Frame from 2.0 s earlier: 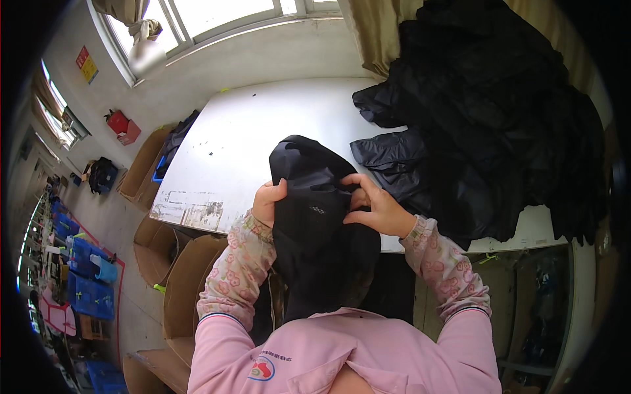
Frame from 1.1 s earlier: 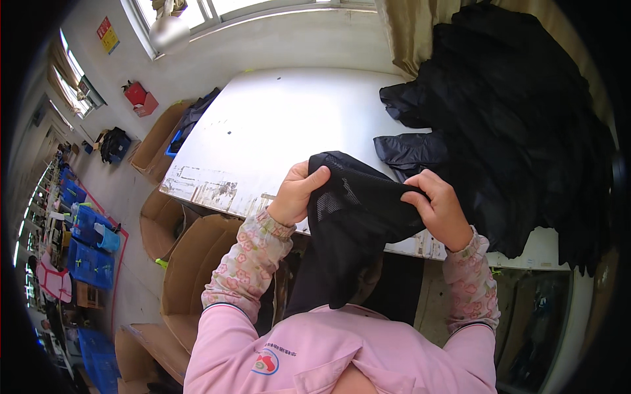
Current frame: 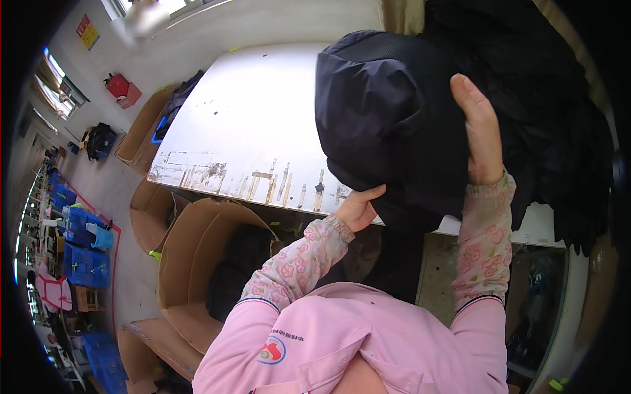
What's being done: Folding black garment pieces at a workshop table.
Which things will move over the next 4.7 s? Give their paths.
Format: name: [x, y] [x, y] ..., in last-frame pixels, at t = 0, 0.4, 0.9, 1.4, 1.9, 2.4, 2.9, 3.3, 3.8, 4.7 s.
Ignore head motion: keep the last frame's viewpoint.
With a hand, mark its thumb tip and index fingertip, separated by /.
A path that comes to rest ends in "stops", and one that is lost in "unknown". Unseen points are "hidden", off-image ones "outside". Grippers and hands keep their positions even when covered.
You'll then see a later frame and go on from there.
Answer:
black garment piece with mesh panels: [392, 128] [368, 182] [337, 149] [331, 164] [326, 155] [320, 150] stops
black garment piece with mesh panels: hidden hidden hidden hidden hidden [482, 192] [424, 175] [383, 207] [384, 213] [406, 167]
left hand: [381, 184]/[391, 178] [218, 160]/[285, 146] [210, 118]/[217, 120] [307, 160]/[303, 140] [329, 237]/[345, 205] [335, 229]/[337, 191] [398, 156]/[401, 145] [385, 155]/[403, 142] [390, 173]/[397, 150] [404, 144]/[415, 141]
right hand: [456, 78]/[442, 81] [418, 169]/[423, 166] [404, 156]/[404, 142] [353, 183]/[365, 173] [387, 121]/[385, 123] [451, 204]/[464, 191] [390, 195]/[397, 177] [404, 212]/[392, 185] [396, 210]/[401, 185] [437, 178]/[446, 161]

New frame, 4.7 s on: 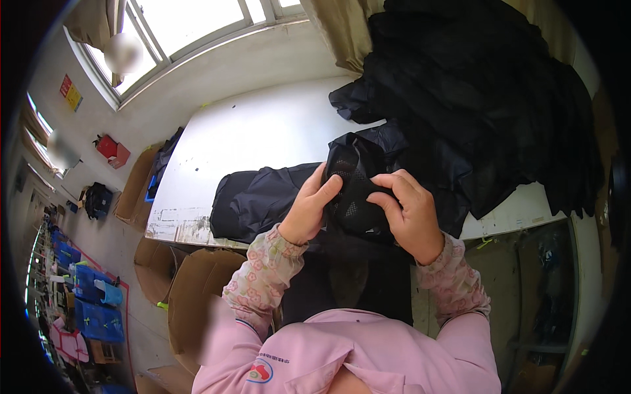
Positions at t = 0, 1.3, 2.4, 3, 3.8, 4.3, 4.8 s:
black garment piece with mesh panels: [360, 192] [338, 151] [338, 194] [261, 187] [264, 208] [268, 205] [270, 209]
left hand: [337, 175]/[351, 169] [329, 195]/[344, 185] [240, 210]/[253, 203] [185, 171]/[174, 161] [291, 225]/[304, 215] [282, 216]/[303, 211] [284, 217]/[302, 213]
right hand: [373, 199]/[378, 180] [373, 150]/[366, 152] [442, 158]/[437, 157] [330, 183]/[334, 179] [322, 178]/[326, 188] [315, 241]/[325, 249] [307, 260]/[308, 264]

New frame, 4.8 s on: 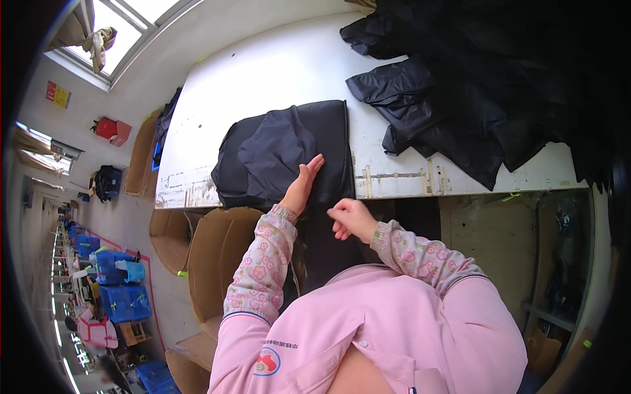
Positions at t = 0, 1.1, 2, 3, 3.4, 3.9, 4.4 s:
black garment piece with mesh panels: [406, 103] [406, 103] [452, 93] [396, 114] [371, 114] [380, 174] [420, 166]
left hand: [301, 165]/[321, 158] [334, 185]/[331, 166] [386, 117]/[368, 75] [395, 110]/[366, 73] [347, 105]/[335, 84] [371, 164]/[375, 127] [390, 201]/[407, 166]
right hand: [330, 211]/[331, 215] [325, 223]/[326, 228] [482, 44]/[479, 38] [424, 28]/[406, 15] [372, 135]/[384, 111] [387, 179]/[381, 156] [434, 121]/[425, 98]

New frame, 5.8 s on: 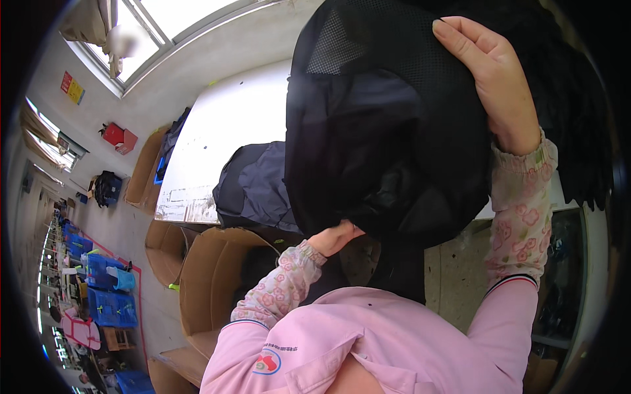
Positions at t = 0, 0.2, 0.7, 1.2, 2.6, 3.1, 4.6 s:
black garment piece with mesh panels: [385, 123] [371, 125] [363, 198] [324, 152] [272, 176] stops
black garment piece with mesh panels: [399, 123] [399, 123] [399, 123] hidden [403, 149] [387, 143] [400, 206]
left hand: [355, 230]/[367, 214] [342, 187]/[362, 179] [265, 185]/[292, 185] [217, 150]/[223, 148] [355, 207]/[354, 188] [346, 128]/[347, 122] [363, 261]/[385, 232]
right hand: [441, 30]/[427, 31] [437, 39]/[421, 42] [444, 140]/[446, 136] [415, 147]/[409, 124] [409, 182]/[416, 175] [425, 190]/[435, 172] [414, 127]/[414, 120]

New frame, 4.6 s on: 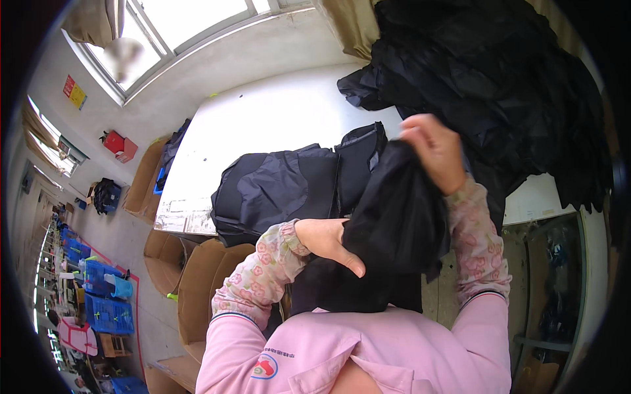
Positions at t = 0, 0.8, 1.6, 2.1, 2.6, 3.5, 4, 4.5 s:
black garment piece with mesh panels: [394, 217] [347, 229] [396, 143] [386, 198] [372, 223] [279, 194] [269, 194] [267, 188]
black garment piece with mesh panels: [359, 158] [359, 158] [359, 158] [359, 158] [359, 158] [359, 158] [359, 158] [351, 146]
left hand: [360, 271]/[381, 242] [309, 166]/[313, 159] [383, 205]/[400, 211] [356, 223]/[366, 212] [253, 220]/[298, 210] [284, 199]/[278, 174] [320, 240]/[314, 211] [323, 222]/[318, 193]
right hand: [408, 140]/[408, 133] [390, 190]/[391, 180] [467, 100]/[451, 85] [456, 160]/[459, 159] [454, 161]/[458, 161] [324, 204]/[333, 190] [350, 121]/[350, 123] [387, 138]/[390, 128]

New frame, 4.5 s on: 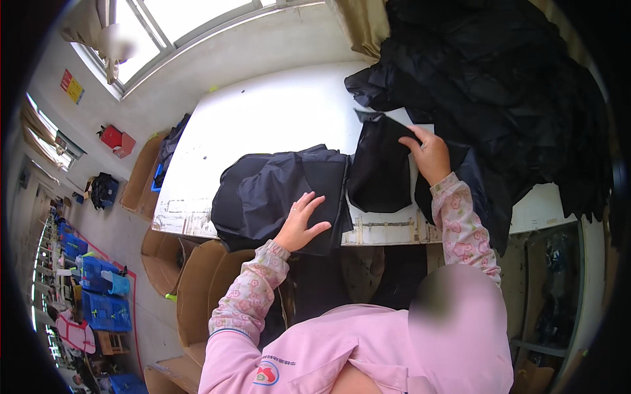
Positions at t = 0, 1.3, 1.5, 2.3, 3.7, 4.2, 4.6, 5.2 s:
black garment piece with mesh panels: [382, 165] [440, 249] [446, 256] [408, 262] [365, 276] [355, 281] [368, 237] [354, 214]
left hand: [330, 229]/[325, 198] [374, 205]/[374, 165] [351, 192]/[363, 183] [366, 176]/[370, 169] [324, 233]/[327, 232] [357, 211]/[378, 209] [322, 185]/[351, 184] [228, 182]/[238, 179]
right hand: [400, 143]/[404, 133] [397, 190]/[393, 184] [425, 187]/[415, 184] [395, 212]/[400, 197] [467, 167]/[464, 161] [480, 101]/[462, 92] [413, 177]/[415, 176] [454, 149]/[445, 139]

